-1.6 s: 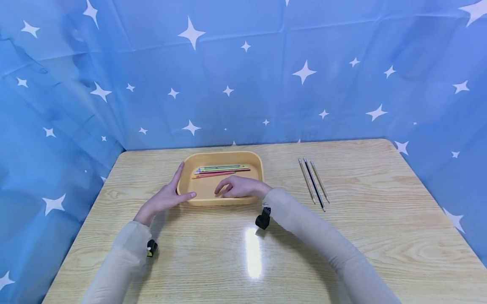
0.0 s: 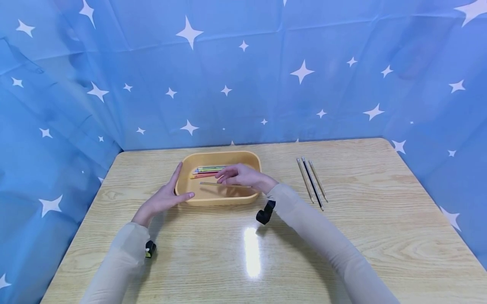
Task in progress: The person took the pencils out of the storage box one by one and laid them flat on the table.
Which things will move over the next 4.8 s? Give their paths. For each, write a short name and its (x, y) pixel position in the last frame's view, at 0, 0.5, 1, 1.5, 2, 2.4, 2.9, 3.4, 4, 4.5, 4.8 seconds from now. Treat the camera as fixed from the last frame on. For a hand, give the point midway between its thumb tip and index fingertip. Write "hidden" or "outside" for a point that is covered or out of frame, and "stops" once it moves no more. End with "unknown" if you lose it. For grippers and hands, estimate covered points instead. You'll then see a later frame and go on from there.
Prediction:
natural wood pencil: (227, 185) (236, 182) (249, 183) (272, 183) (295, 186) (318, 185) (328, 183) stops
right hand: (225, 181) (229, 178) (247, 178) (271, 178) (296, 179) (319, 179) (332, 175) (331, 176) (329, 176) (329, 174) (321, 166)

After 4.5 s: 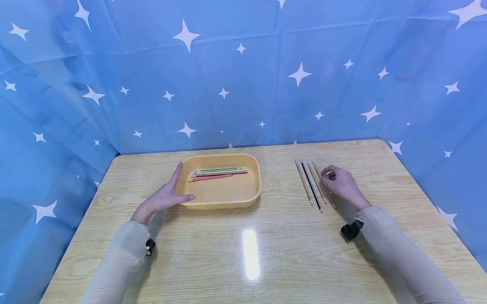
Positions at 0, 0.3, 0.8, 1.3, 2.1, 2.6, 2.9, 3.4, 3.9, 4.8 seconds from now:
pink pencil with orange end: (211, 178) (211, 178) (211, 178) (211, 178) (211, 178) (211, 178) (211, 178) (209, 177) (211, 183) (209, 189)
right hand: (327, 176) (320, 167) (279, 164) (250, 165) (227, 172) (222, 172) (217, 175) (217, 182) (219, 184) (217, 190)

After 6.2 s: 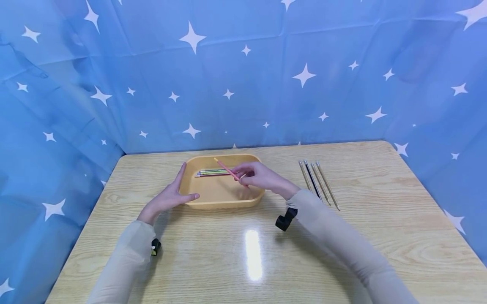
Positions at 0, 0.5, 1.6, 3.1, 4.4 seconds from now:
pink pencil with orange end: (231, 173) (251, 172) (301, 177) (334, 183) (333, 182)
right hand: (242, 178) (261, 177) (310, 180) (342, 185) (338, 178)

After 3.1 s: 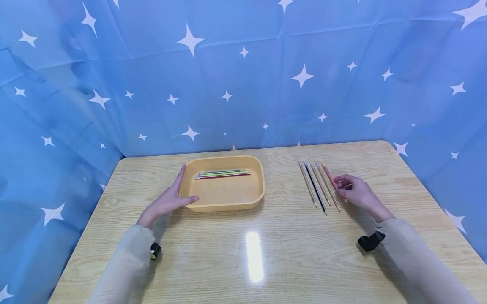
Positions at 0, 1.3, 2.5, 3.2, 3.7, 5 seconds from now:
right hand: (341, 186) (338, 179) (281, 173) (257, 170) (240, 173) (224, 182)

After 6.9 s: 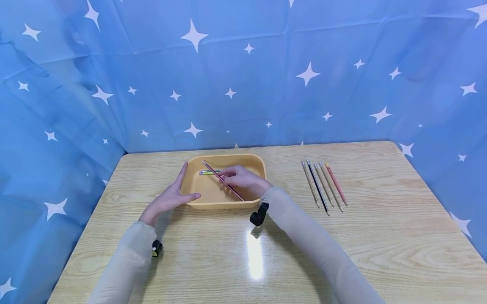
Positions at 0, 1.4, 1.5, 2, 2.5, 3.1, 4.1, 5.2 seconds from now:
red and black striped pencil: (224, 181) (266, 187) (271, 188) (294, 192) (322, 192) (344, 192) (344, 187) (344, 188)
right hand: (225, 179) (269, 184) (274, 185) (296, 186) (325, 185) (346, 187) (348, 182) (341, 176)

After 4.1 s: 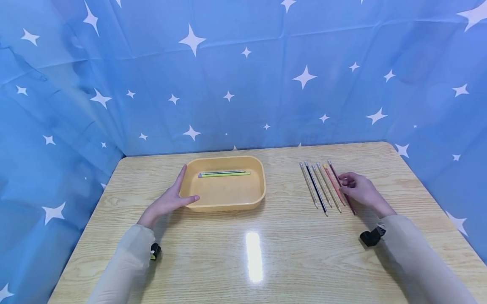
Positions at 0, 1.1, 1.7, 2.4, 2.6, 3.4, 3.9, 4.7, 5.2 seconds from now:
yellow-green pencil: (224, 175) (224, 175) (224, 175) (224, 175) (224, 175) (224, 175) (224, 175) (224, 175) (221, 185)
right hand: (345, 183) (339, 177) (309, 177) (273, 171) (263, 170) (236, 180) (228, 177) (231, 175) (232, 182)

